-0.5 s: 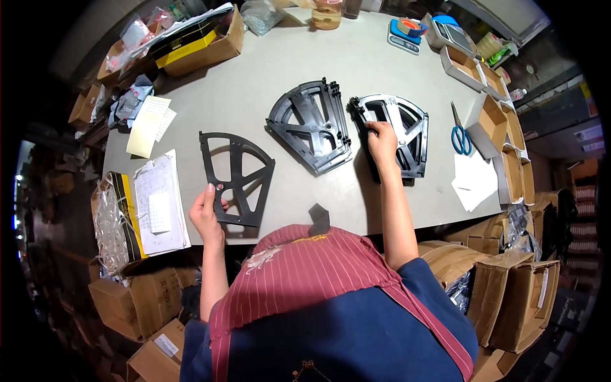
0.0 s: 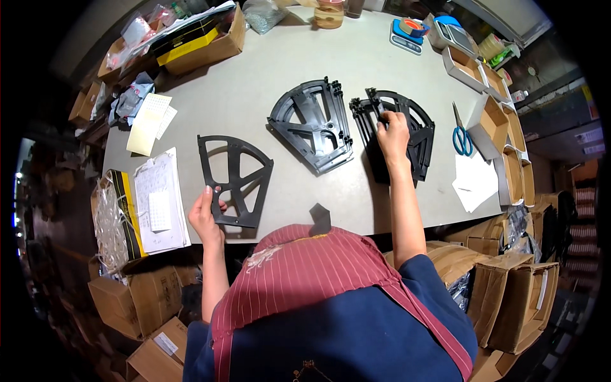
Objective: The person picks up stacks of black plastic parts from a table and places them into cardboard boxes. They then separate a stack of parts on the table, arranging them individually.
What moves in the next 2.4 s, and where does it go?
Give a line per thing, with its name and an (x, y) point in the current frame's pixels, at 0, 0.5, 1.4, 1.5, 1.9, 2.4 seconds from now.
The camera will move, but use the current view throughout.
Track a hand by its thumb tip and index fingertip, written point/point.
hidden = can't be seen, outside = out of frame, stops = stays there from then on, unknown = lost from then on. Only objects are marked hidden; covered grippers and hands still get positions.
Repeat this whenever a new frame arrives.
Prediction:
black fan-shaped plastic frame: (236, 181) (236, 182) (241, 171) stops
left hand: (207, 189)/(216, 189) (207, 188)/(218, 189) (212, 176)/(223, 174) (215, 175)/(224, 172) stops
right hand: (382, 123)/(383, 115) (387, 124)/(381, 117) (397, 173)/(386, 146) (394, 171)/(385, 145) (393, 164)/(387, 154) (392, 159)/(389, 158)

